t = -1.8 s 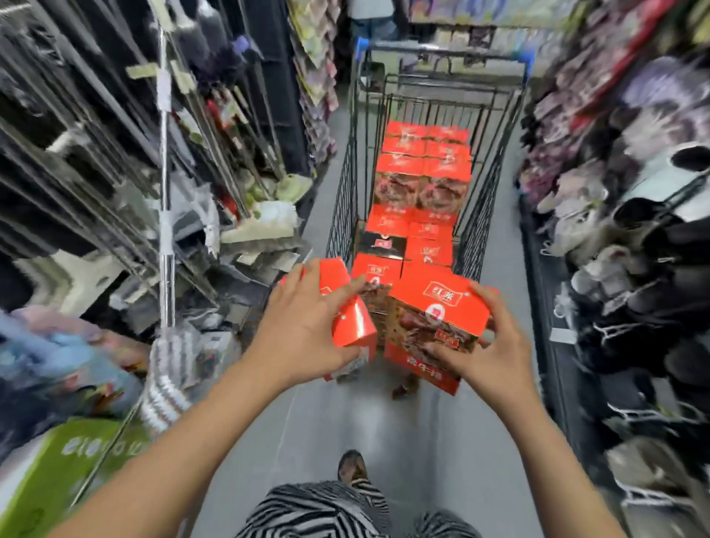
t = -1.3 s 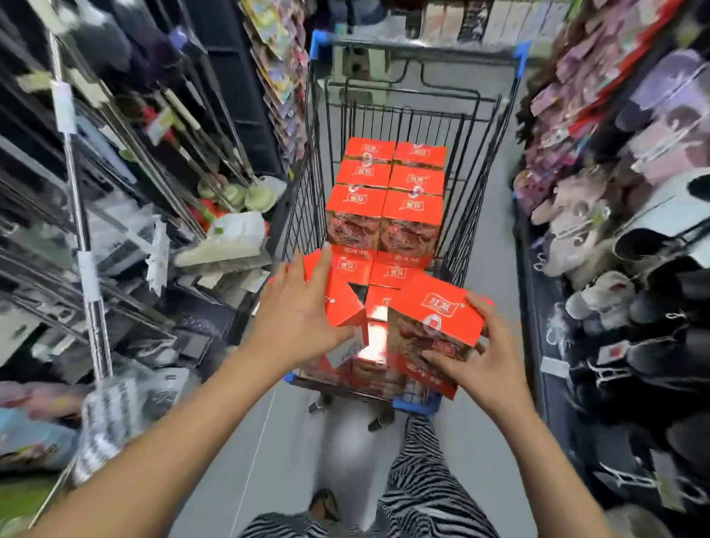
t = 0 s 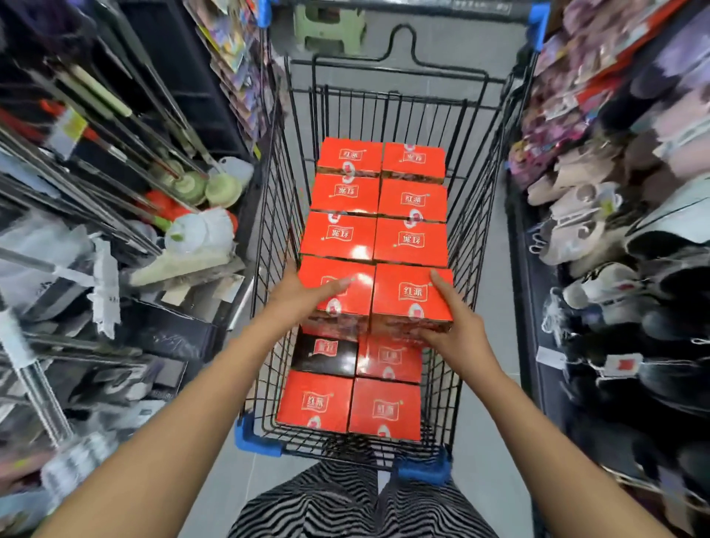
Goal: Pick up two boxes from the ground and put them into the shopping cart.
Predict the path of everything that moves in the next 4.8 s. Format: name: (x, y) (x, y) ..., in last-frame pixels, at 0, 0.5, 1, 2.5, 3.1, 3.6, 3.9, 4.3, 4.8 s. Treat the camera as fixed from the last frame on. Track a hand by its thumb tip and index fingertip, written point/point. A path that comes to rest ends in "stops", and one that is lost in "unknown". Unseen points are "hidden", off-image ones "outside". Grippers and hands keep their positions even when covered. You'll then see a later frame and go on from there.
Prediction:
red snack box: (335, 296) (330, 289) (329, 288) outside hidden hidden hidden hidden hidden
left hand: (354, 279)/(306, 254) (348, 274)/(303, 241) (347, 276)/(315, 226) outside unknown
right hand: (412, 335)/(431, 270) (415, 295)/(447, 252) (396, 281)/(431, 237) outside unknown

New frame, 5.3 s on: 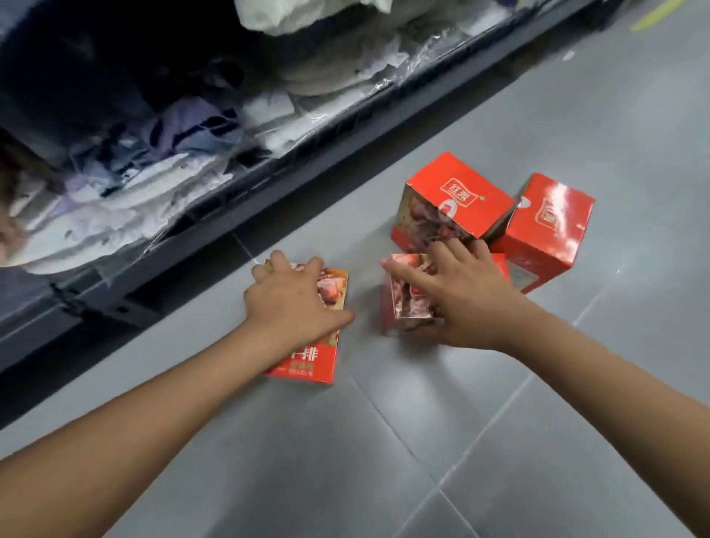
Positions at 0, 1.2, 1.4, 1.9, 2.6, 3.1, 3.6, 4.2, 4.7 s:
red snack box: (308, 325) (333, 296) (326, 276) (300, 293) hidden hidden hidden hidden hidden
red snack box: (438, 291) (467, 315) (453, 304) (507, 358) hidden hidden hidden hidden hidden
left hand: (353, 308)/(318, 259) (365, 344)/(362, 249) (360, 321)/(347, 222) (358, 360)/(318, 211) unknown
right hand: (406, 324)/(392, 256) (450, 368)/(510, 296) (445, 357)/(491, 276) (469, 454)/(558, 316) unknown

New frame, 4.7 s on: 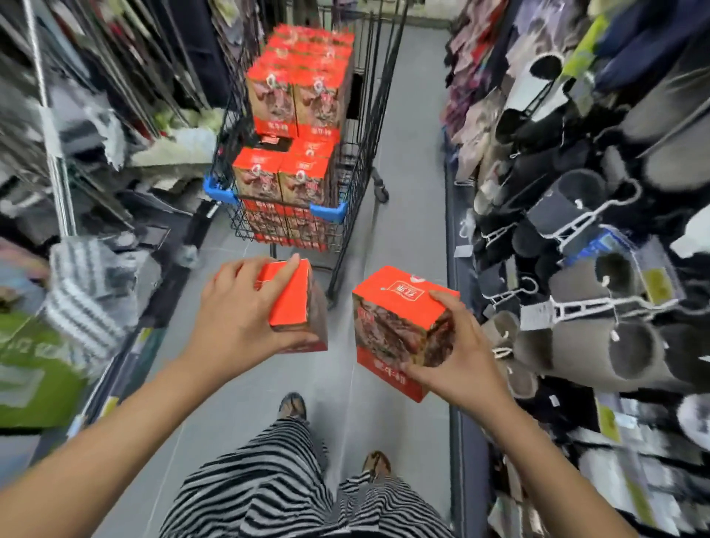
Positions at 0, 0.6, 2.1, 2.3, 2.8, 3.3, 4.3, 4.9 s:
red snack box: (291, 304) (224, 126) (264, 91) (266, 91) (264, 90) (253, 78) hidden hidden
red snack box: (403, 329) (306, 157) (311, 93) (310, 92) (307, 87) (301, 81) hidden hidden
left hand: (316, 338)/(292, 258) (246, 164)/(241, 107) (264, 77)/(247, 70) (265, 83)/(250, 68) (264, 82)/(250, 72) (230, 86)/(218, 71) outside outside
right hand: (402, 366)/(423, 292) (306, 186)/(327, 135) (308, 77)/(346, 76) (307, 81)/(339, 76) (305, 80)/(335, 71) (272, 88)/(286, 71) outside outside

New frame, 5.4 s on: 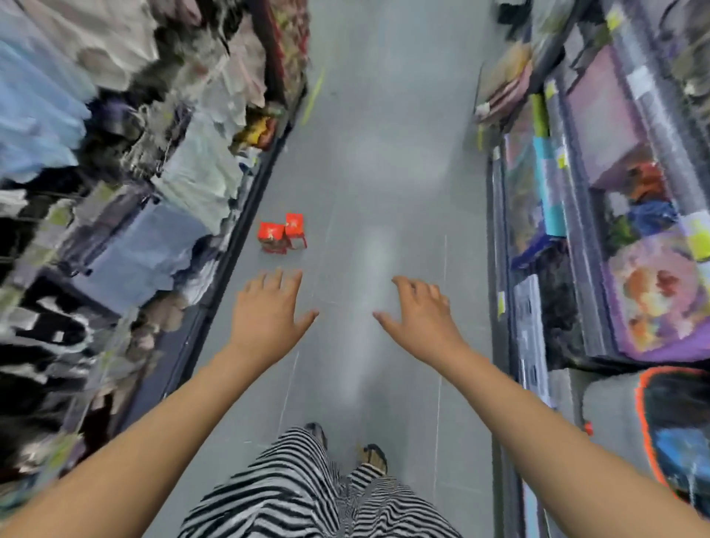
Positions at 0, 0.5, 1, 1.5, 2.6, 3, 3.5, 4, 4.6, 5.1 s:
red snack box: (272, 236) (272, 236) (272, 236) (273, 233) (264, 246) (258, 249) (209, 237) (155, 263) (136, 411) outside
red snack box: (295, 230) (295, 230) (295, 230) (296, 228) (301, 240) (299, 243) (255, 216) (201, 210) (131, 302) outside
left hand: (314, 317)/(291, 280) (263, 209)/(249, 186) (273, 221)/(260, 208) (290, 237)/(277, 222) (279, 247)/(266, 231) (273, 245)/(256, 231) (228, 223)/(198, 212) (182, 235)/(120, 234) (173, 357)/(58, 406) outside
right hand: (377, 308)/(396, 276) (319, 201)/(331, 185) (305, 199)/(308, 184) (301, 237)/(290, 215) (301, 242)/(296, 229) (297, 241)/(291, 229) (255, 206)/(240, 193) (197, 190)/(166, 185) (140, 278)/(56, 284) outside

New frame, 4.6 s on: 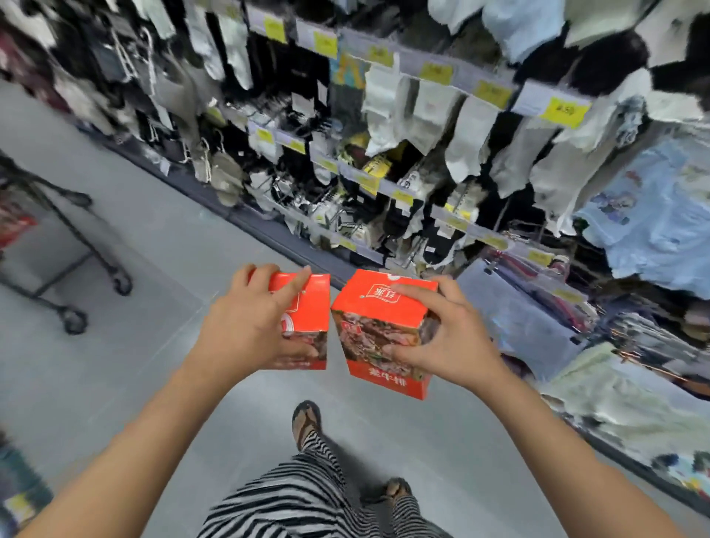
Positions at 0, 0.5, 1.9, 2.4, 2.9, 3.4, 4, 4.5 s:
red snack box: (294, 318) (48, 241) outside outside outside outside outside outside
red snack box: (385, 329) (159, 237) outside outside outside outside stops
left hand: (307, 362)/(300, 279) (112, 282)/(83, 206) outside outside outside outside outside outside
right hand: (385, 352)/(391, 287) (167, 258)/(158, 202) outside outside outside outside outside outside

